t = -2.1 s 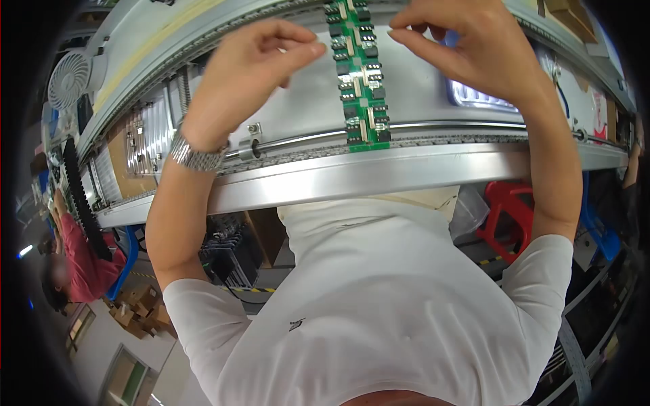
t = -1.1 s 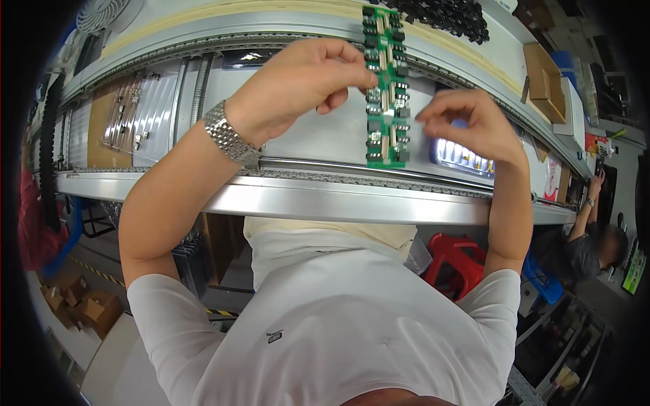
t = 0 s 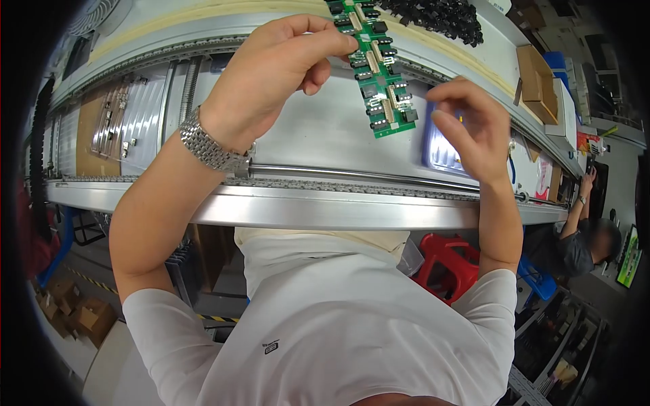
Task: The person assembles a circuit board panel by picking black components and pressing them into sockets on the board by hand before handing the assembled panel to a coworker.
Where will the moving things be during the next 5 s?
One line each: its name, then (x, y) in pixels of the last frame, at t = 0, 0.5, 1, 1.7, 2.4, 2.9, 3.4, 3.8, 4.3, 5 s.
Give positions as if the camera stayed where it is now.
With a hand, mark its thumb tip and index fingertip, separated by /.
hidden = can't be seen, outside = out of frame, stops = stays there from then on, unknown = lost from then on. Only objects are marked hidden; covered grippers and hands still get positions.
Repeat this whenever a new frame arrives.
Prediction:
green circuit board panel: (373, 59) (360, 31) (370, 35) (572, 35) hidden hidden hidden (593, 265) (596, 260) hidden
left hand: (349, 47)/(345, 55) (341, 33)/(338, 39) (351, 34)/(346, 39) (369, 121)/(370, 109) (370, 150)/(374, 139) (367, 146)/(373, 134) (364, 150)/(372, 140) (364, 150)/(371, 139) (361, 146)/(369, 136) (364, 144)/(364, 127)
right hand: (424, 133)/(424, 103) (403, 117)/(397, 131) (415, 114)/(412, 134) (583, 95)/(578, 93) unknown

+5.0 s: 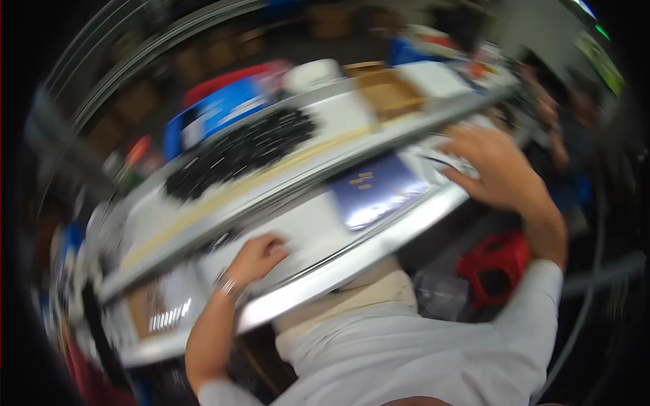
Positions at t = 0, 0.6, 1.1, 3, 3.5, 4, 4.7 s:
left hand: (284, 254)/(283, 244) (275, 251)/(274, 241) (280, 257)/(281, 248) (247, 252)/(255, 233) (292, 251)/(297, 227) (304, 233)/(310, 203) (295, 235)/(304, 208)
right hand: (450, 169)/(443, 151) (267, 321)/(248, 314) (308, 268)/(306, 264) (319, 238)/(324, 237) (305, 233)/(305, 226) (315, 244)/(297, 234) (317, 246)/(298, 239)

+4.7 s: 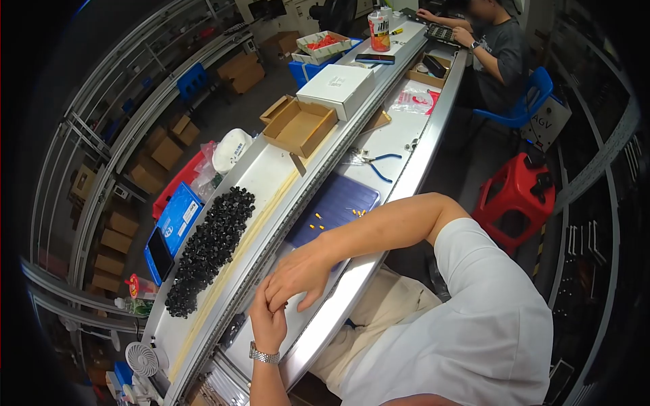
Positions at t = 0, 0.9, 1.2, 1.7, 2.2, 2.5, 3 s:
left hand: (279, 303)/(274, 278) (278, 295)/(277, 284) (268, 293)/(266, 283) (262, 291)/(257, 278) (260, 292)/(253, 282) (269, 296)/(263, 293) (267, 296)/(258, 294)
right hand: (301, 306)/(280, 308) (294, 294)/(276, 297) (288, 285)/(268, 292) (294, 275)/(263, 287) (298, 270)/(267, 283) (302, 272)/(271, 287) (304, 278)/(288, 290)

